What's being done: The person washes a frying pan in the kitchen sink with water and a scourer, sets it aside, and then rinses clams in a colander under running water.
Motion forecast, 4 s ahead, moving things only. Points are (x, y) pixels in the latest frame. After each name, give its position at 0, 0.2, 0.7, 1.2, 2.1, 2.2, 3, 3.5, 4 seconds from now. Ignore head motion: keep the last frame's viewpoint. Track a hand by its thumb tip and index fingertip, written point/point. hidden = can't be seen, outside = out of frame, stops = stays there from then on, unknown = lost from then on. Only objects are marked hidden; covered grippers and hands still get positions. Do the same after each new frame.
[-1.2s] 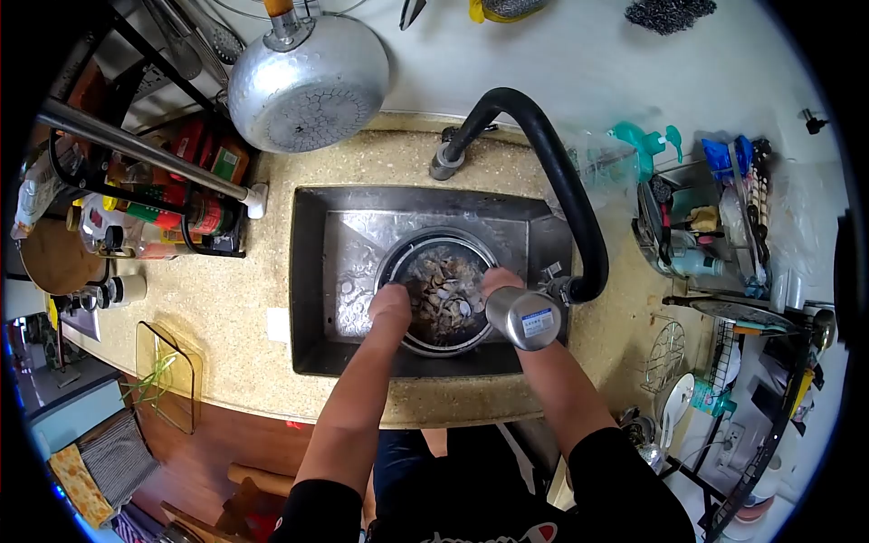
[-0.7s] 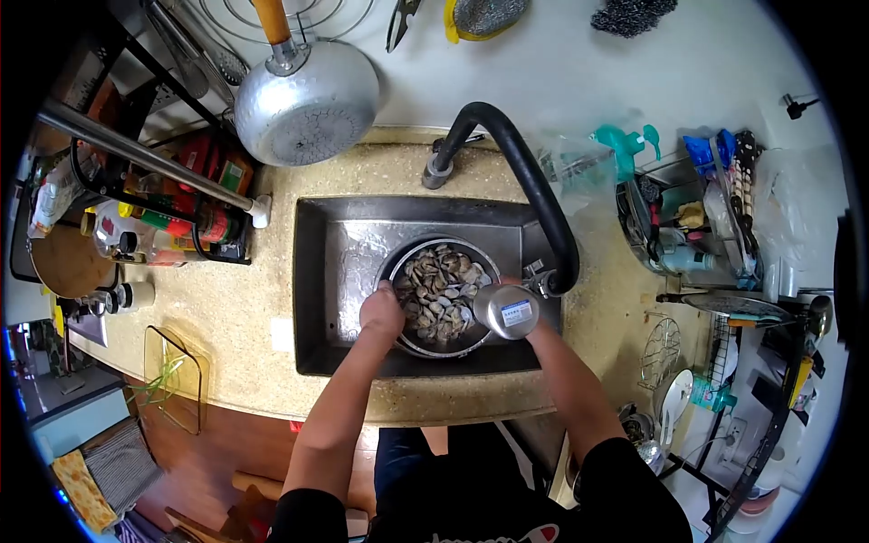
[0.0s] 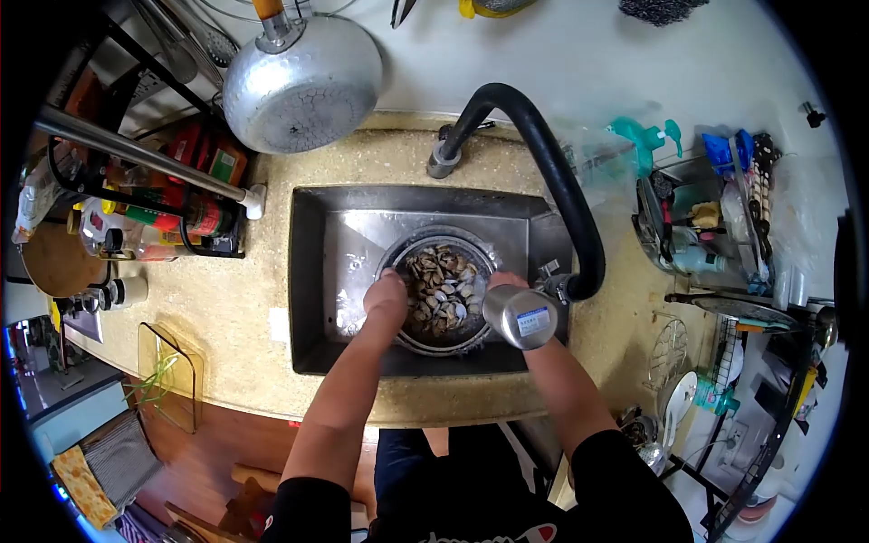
steel colander of clams: (440, 289) (440, 289) (439, 292) (383, 297) (295, 313) (297, 312) (323, 318) (311, 325) (292, 324)
stainless steel basin: (439, 292) (439, 292) (439, 292) (456, 298) (469, 294) (486, 299) (547, 321) (503, 301) (474, 278)
left hand: (394, 287)/(385, 281) (400, 281)/(388, 281) (388, 294)/(381, 284) (335, 333)/(338, 326) (258, 370)/(258, 358) (261, 371)/(261, 359) (282, 369)/(282, 358) (271, 379)/(274, 367) (253, 383)/(255, 369)
right hand: (486, 291)/(489, 292) (489, 288)/(491, 285) (496, 285)/(495, 283) (494, 286)/(502, 283) (501, 297)/(502, 302) (519, 301)/(525, 313) (563, 332)/(575, 349) (544, 311)/(548, 320) (531, 326)/(538, 307)

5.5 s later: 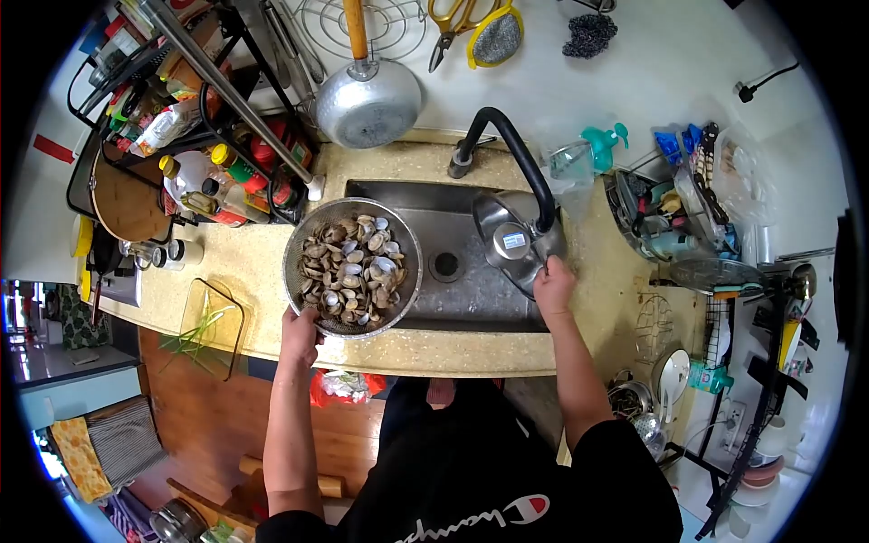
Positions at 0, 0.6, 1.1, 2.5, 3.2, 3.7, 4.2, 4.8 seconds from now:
steel colander of clams: (353, 267) (378, 267) (464, 268) (478, 288) stops
stainless steel basin: (516, 246) (484, 261) (476, 271) (479, 288) stops
black faucet spout with steel filter head: (521, 152) (521, 152) (521, 152) (521, 152) (519, 148) (509, 159) (506, 157) (498, 161)
left hand: (314, 310)/(317, 301) (336, 303)/(338, 293) (425, 282)/(419, 276) (375, 478)/(375, 462) (379, 527)/(375, 521) (367, 515)/(360, 507) stops
right hand: (543, 270)/(547, 271) (524, 271)/(523, 265) (521, 271)/(524, 282) (553, 337)/(556, 324) (521, 230)/(519, 218) (520, 252)/(513, 234) (505, 260)/(520, 232) (507, 268)/(514, 238)

